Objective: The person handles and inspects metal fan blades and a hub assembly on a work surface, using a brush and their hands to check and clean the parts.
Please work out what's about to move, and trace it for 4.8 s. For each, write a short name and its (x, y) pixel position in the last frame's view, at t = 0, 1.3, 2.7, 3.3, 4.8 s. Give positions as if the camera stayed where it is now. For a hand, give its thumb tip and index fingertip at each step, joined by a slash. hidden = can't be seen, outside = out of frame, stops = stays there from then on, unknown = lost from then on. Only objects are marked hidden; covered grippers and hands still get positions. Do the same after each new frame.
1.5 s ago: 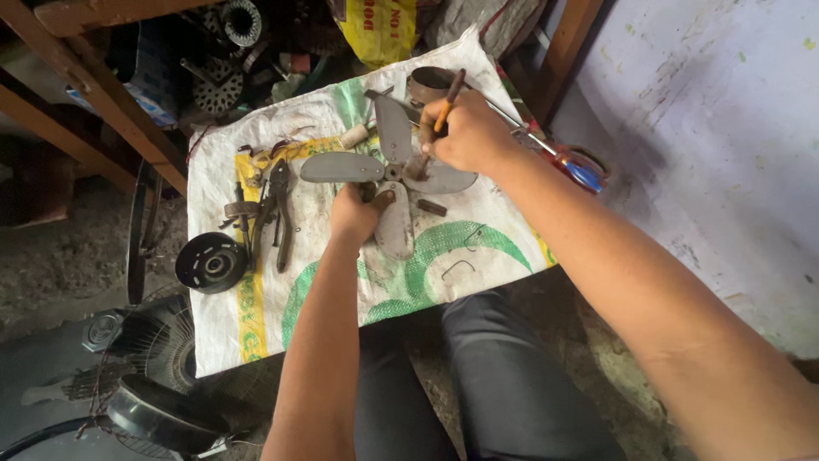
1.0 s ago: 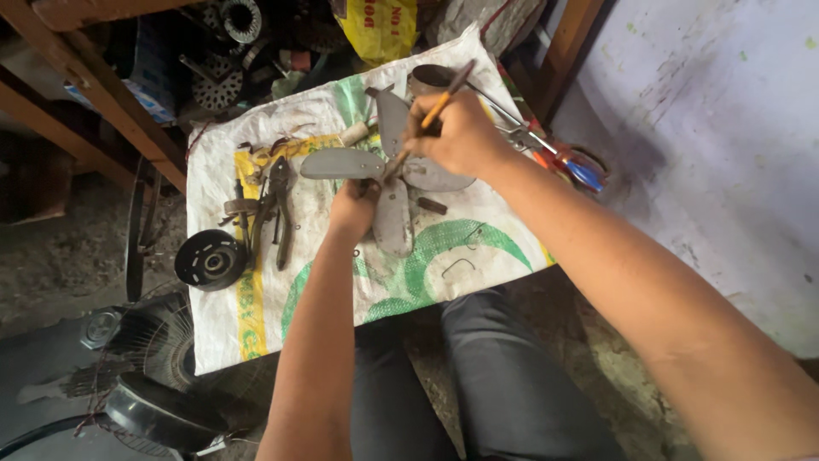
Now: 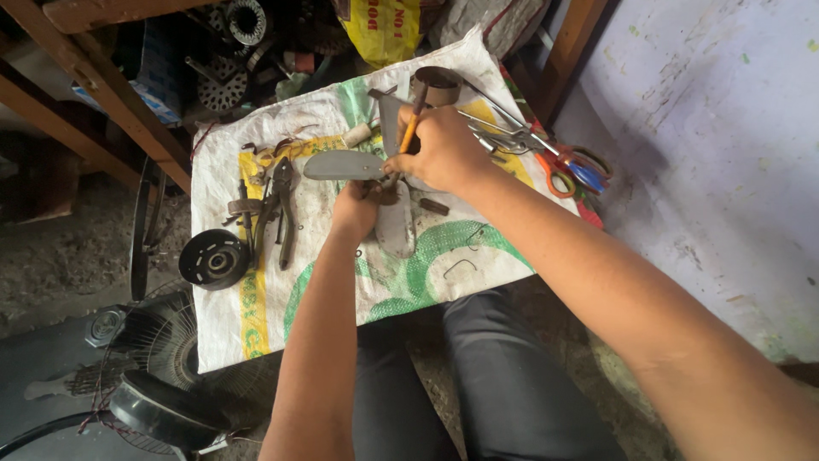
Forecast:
orange-handled paintbrush: (407, 138) (398, 142) (397, 149) (401, 142) (389, 119)
right hand: (386, 173)/(409, 142) (395, 168)/(391, 157) (393, 184)/(397, 162) (390, 172)/(391, 156) (377, 140)/(378, 120)

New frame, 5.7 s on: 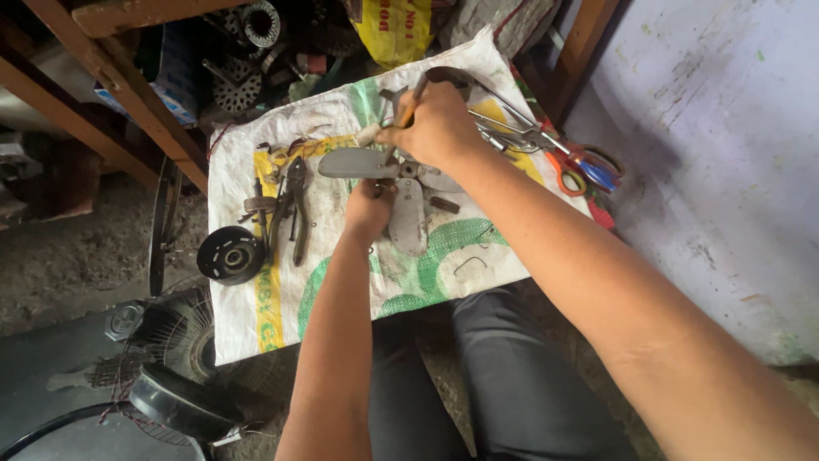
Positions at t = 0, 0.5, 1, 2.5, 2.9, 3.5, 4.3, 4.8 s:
orange-handled paintbrush: (404, 119) (445, 80) (454, 91) (449, 104) (479, 88) (453, 117) (448, 133) (452, 123)
right hand: (379, 139)/(403, 128) (428, 105)/(434, 93) (428, 109)/(445, 87) (438, 121)/(434, 111) (471, 88)/(480, 83) (443, 146)/(441, 134) (446, 158)/(428, 147) (441, 143)/(433, 128)

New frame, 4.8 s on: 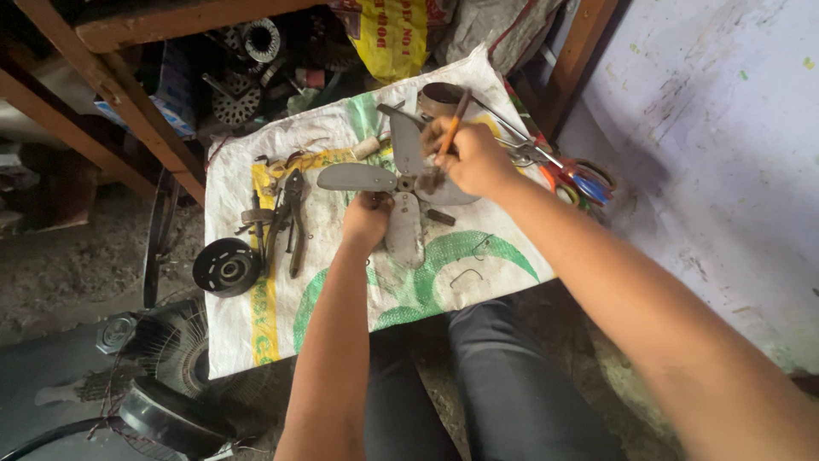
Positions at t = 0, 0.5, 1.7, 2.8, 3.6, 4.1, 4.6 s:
grey four-blade metal fan: (406, 183) (405, 183) (381, 178) (389, 180) stops
orange-handled paintbrush: (447, 140) (492, 127) (438, 153) (431, 155) (458, 123) (434, 137) (430, 131)
left hand: (389, 202)/(384, 197) (388, 201)/(382, 197) (369, 198)/(368, 194) (374, 197)/(368, 191) (376, 198)/(369, 191) (380, 200)/(369, 188) (382, 201)/(373, 191)
right hand: (437, 159)/(429, 144) (469, 142)/(483, 135) (423, 177)/(425, 174) (428, 182)/(424, 180) (430, 137)/(440, 131) (415, 154)/(423, 152) (408, 153)/(419, 150)

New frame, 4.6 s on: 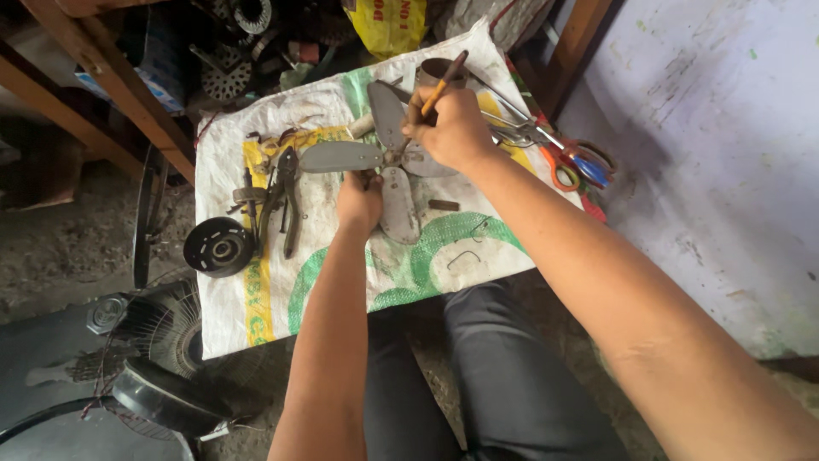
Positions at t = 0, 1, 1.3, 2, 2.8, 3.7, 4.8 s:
orange-handled paintbrush: (429, 105) (436, 108) (426, 109) (443, 97) (502, 139) (483, 166) (480, 167)
left hand: (378, 179)/(368, 169) (379, 179)/(369, 169) (379, 179)/(371, 171) (379, 177)/(372, 169) (374, 177)/(367, 168) (363, 182)/(351, 169) (361, 187)/(341, 170)
right hand: (406, 128)/(417, 124) (415, 126)/(426, 123) (408, 130)/(417, 123) (416, 130)/(429, 125) (497, 129)/(505, 129) (462, 167)/(470, 160) (480, 171)/(470, 172)

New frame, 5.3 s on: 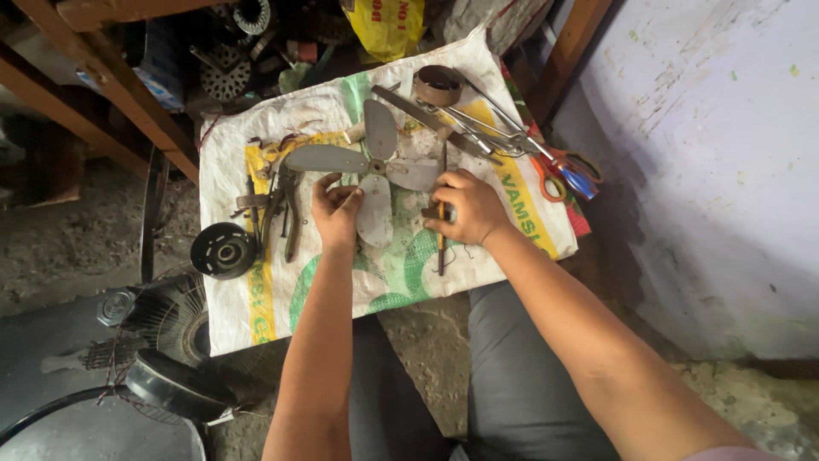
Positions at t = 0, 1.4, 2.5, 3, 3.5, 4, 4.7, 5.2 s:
grey four-blade metal fan: (376, 166) (387, 181) (377, 210) (352, 207) (351, 204) (355, 203) stops
orange-handled paintbrush: (442, 205) (463, 214) stops
small brown sandpaper piece: (433, 214) (475, 177) (455, 182) (449, 187) (449, 189) (446, 190) (438, 181) (439, 180)
left hand: (358, 192)/(338, 176) (425, 214)/(413, 189) (426, 253)/(436, 212) (410, 209)/(415, 175) (415, 200)/(417, 168) stops
right hand: (430, 223)/(439, 204) (466, 173)/(469, 166) (452, 183)/(452, 177) (444, 190)/(446, 181) (443, 190)/(445, 183) (437, 197)/(441, 187) (432, 180)/(442, 177) (440, 181)/(444, 175)

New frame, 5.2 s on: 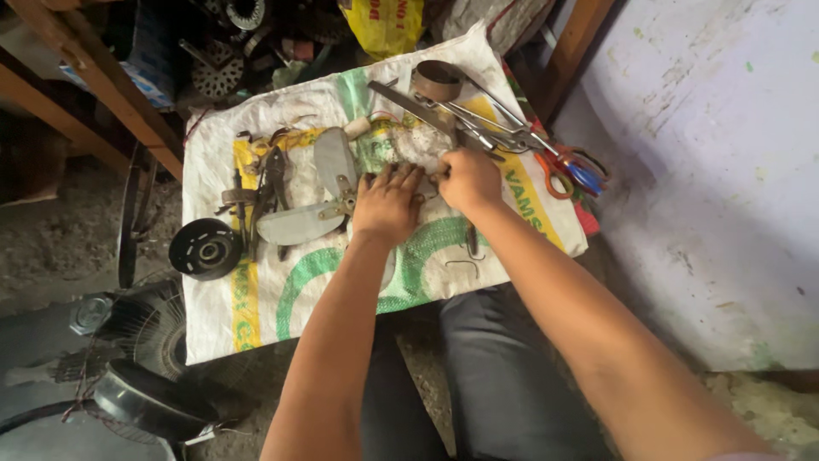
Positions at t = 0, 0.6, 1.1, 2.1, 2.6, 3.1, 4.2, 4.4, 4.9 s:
left hand: (418, 198)/(418, 167) (421, 197)/(414, 164) (420, 197)/(413, 164) (414, 185)/(410, 152) (413, 184)/(408, 150) (414, 186)/(409, 153) (427, 200)/(421, 156) (427, 193)/(417, 166) (423, 192)/(412, 181)

